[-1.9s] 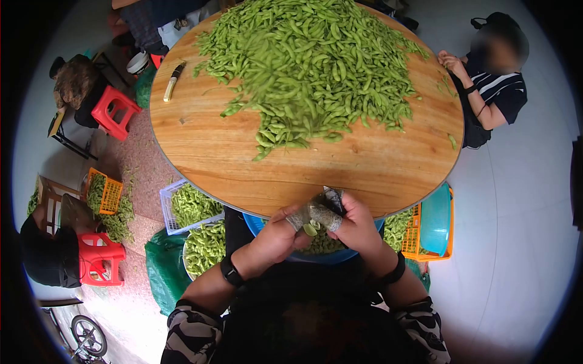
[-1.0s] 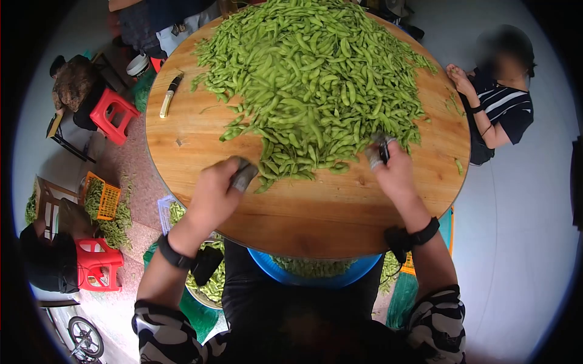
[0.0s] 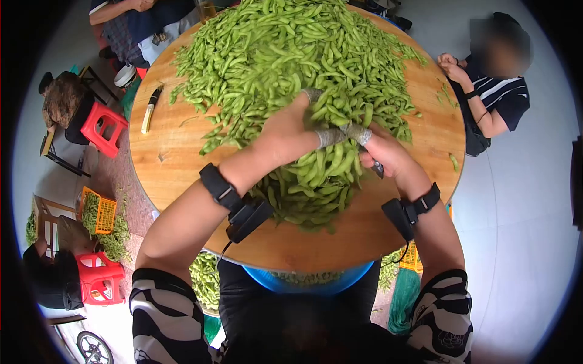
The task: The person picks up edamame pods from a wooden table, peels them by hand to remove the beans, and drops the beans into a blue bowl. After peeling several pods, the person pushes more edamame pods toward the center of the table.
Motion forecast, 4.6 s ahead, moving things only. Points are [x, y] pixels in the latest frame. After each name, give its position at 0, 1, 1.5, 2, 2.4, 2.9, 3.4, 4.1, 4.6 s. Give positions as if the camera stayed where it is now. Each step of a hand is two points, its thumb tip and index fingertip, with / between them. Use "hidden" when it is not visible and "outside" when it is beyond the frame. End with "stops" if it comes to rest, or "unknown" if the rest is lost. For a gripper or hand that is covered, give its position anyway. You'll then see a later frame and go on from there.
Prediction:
small black-handled knife: [377, 167] [377, 225] [375, 217] [394, 275] [341, 292] [318, 291] [312, 291] [318, 295] [328, 285]
bunch of edamame pods: [316, 168] [321, 203] [309, 178] [302, 191] stops
green edamame pod: hidden hidden hidden [374, 267] [324, 282] [305, 287] [303, 285] [307, 300] [312, 293]
left hand: [336, 136]/[315, 98] [286, 232]/[284, 215] [333, 249]/[344, 236] [349, 281]/[357, 269] [309, 298]/[318, 286] [297, 296]/[296, 290] [295, 294]/[286, 297] [299, 312]/[304, 307] [296, 308]/[296, 306]
right hand: [346, 121]/[344, 123] [368, 229]/[376, 216] [371, 221]/[379, 209] [381, 267]/[387, 259] [337, 304]/[329, 285] [316, 301]/[307, 287] [310, 301]/[306, 299] [314, 304]/[325, 295] [310, 300]/[311, 285]

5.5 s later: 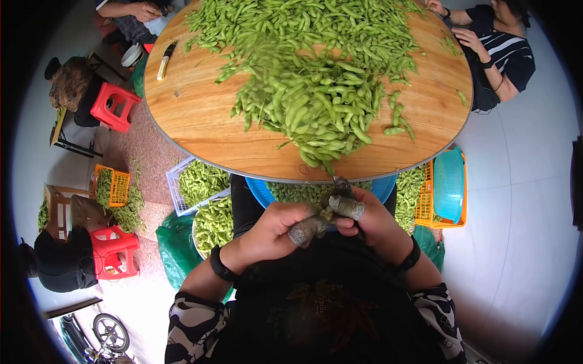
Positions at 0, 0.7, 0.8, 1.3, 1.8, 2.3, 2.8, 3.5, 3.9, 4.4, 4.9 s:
small black-handled knife: [344, 193] [395, 134] [399, 136] [363, 180] [349, 185] [339, 185] [334, 184] [332, 196] [337, 197] [334, 199] [347, 204]
green edamame pod: [394, 131] [386, 131] [387, 131] [344, 173] [329, 174] [326, 182] [320, 178] [323, 199] [323, 201] [321, 207] hidden
left hand: [316, 230]/[320, 231] [256, 171]/[247, 175] [300, 185]/[298, 183] [331, 198]/[342, 174] [321, 192]/[325, 182] [320, 201]/[323, 187] [309, 190]/[309, 181] [311, 225]/[321, 216] [305, 223]/[315, 221] [307, 223]/[315, 221] [189, 189]/[188, 170]
right hand: [332, 203]/[326, 198] [391, 137]/[401, 132] [393, 138]/[402, 134] [346, 189]/[349, 178] [346, 205]/[339, 184] [338, 196]/[323, 177] [331, 201]/[318, 183] [330, 217]/[332, 190] [329, 212]/[337, 195] [326, 214]/[336, 203] [350, 209]/[345, 194]

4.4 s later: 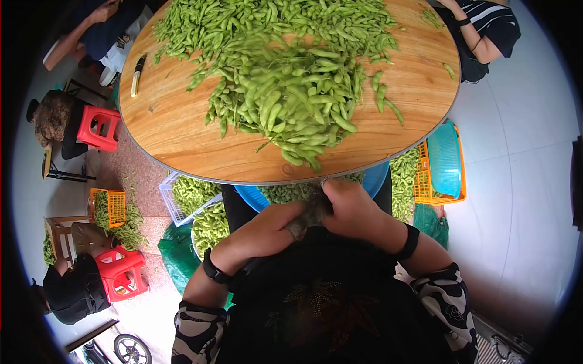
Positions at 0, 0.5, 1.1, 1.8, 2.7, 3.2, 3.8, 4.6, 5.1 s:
small black-handled knife: [323, 197] [338, 200] [385, 152] [343, 182] [329, 195] [321, 200] [318, 199] [313, 196] [378, 135]
green edamame pod: [394, 110] [394, 110] [348, 152] [324, 171] [303, 190] [304, 207] [284, 201] [300, 229] [210, 174]
left hand: [298, 226]/[306, 223] [177, 205]/[173, 186] [316, 188]/[327, 169] [319, 200]/[321, 181] [304, 203]/[296, 196] [307, 227]/[317, 227] [273, 218]/[282, 214] [287, 223]/[300, 227] [198, 192]/[205, 199]
right hand: [317, 214]/[325, 200] [342, 205]/[334, 191] [366, 165]/[363, 163] [345, 204]/[333, 187] [326, 202]/[316, 201] [315, 216]/[321, 192] [322, 206]/[323, 196] [304, 215]/[296, 208] [363, 138]/[376, 123]

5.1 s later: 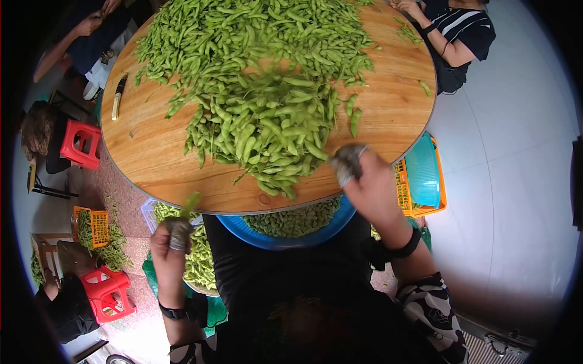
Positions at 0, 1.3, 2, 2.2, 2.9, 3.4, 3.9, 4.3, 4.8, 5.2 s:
small black-handled knife: [351, 164] [297, 213] [295, 226] [300, 225] [306, 230] [317, 217] [316, 207] [324, 197] [302, 214] [324, 209]
green edamame pod: [355, 121] [286, 203] [285, 217] [291, 214] [286, 226] [295, 210] [296, 214] [308, 210] [292, 219] [288, 206]
left hand: [180, 223]/[187, 230] [279, 232]/[277, 223] [272, 228]/[265, 227] [278, 242]/[270, 240] [273, 237]/[282, 242] [280, 234]/[286, 239] [289, 240]/[294, 242] [281, 222]/[288, 213] [274, 221]/[284, 223] [263, 217]/[269, 209]
right hand: [336, 167]/[349, 152] [302, 231]/[288, 202] [295, 237]/[281, 227] [301, 235]/[285, 223] [307, 241]/[291, 235] [306, 228]/[306, 216] [301, 228]/[298, 218] [310, 208]/[308, 193] [303, 220]/[290, 198] [308, 215]/[311, 200]

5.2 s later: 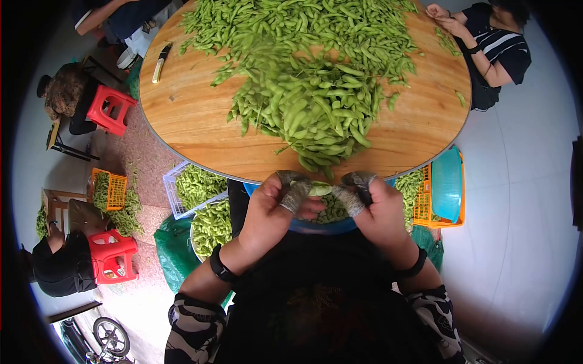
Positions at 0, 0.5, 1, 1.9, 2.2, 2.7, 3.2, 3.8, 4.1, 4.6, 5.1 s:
small black-handled knife: [361, 191] [345, 191] [343, 197] [366, 188] [383, 154] [364, 181] [336, 189] [334, 197] [351, 196] [340, 203] [328, 202]
green edamame pod: [320, 189] [321, 187] [316, 207] [190, 180] hidden hidden hidden hidden hidden hidden hidden
green edamame pod: [360, 137] [360, 137] [360, 137] [360, 137] [364, 133] [331, 171] [325, 182] [318, 192] [321, 192] [314, 196] [311, 216]
left hand: [303, 189]/[309, 182] [302, 193]/[306, 197] [314, 217]/[319, 223] [187, 189]/[184, 176] [202, 165]/[196, 149] [324, 194]/[330, 185] [316, 200]/[317, 189] [316, 208]/[317, 202] [314, 219]/[314, 216] [300, 217]/[305, 211] [308, 232]/[314, 230]
right hand: [346, 194]/[350, 181] [333, 194]/[341, 171] [329, 225]/[323, 208] [352, 187]/[359, 174] [375, 156]/[378, 140] [356, 197]/[352, 173] [336, 205]/[324, 177] [335, 211]/[320, 196] [338, 208]/[334, 195] [341, 217]/[348, 205] [320, 222]/[318, 213]

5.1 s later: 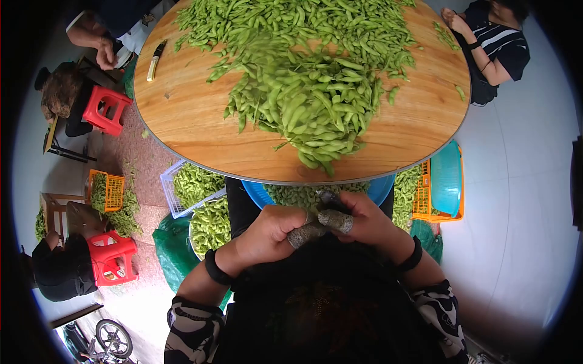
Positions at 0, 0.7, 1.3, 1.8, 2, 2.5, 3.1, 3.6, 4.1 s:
small black-handled knife: [330, 199] [344, 197] [345, 193] [335, 202] [334, 202] [336, 208] [341, 207] [341, 213] [347, 209]
green edamame pod: [312, 214] [318, 196] [344, 204] [337, 214] [333, 210] [322, 208] [318, 205] [324, 213] [326, 210]
left hand: [310, 230]/[316, 228] [305, 211]/[312, 211] [318, 199]/[321, 205] [324, 213]/[325, 205] [318, 210]/[319, 199] [312, 210]/[309, 202] [313, 211]/[312, 202] [309, 215]/[318, 214] [313, 218]/[321, 217]
right hand: [322, 219]/[320, 210] [331, 206]/[332, 201] [332, 208]/[336, 201] [323, 220]/[335, 210] [325, 218]/[337, 207] [335, 220]/[342, 210] [333, 218]/[343, 210] [336, 219]/[336, 204] [334, 219]/[338, 205]

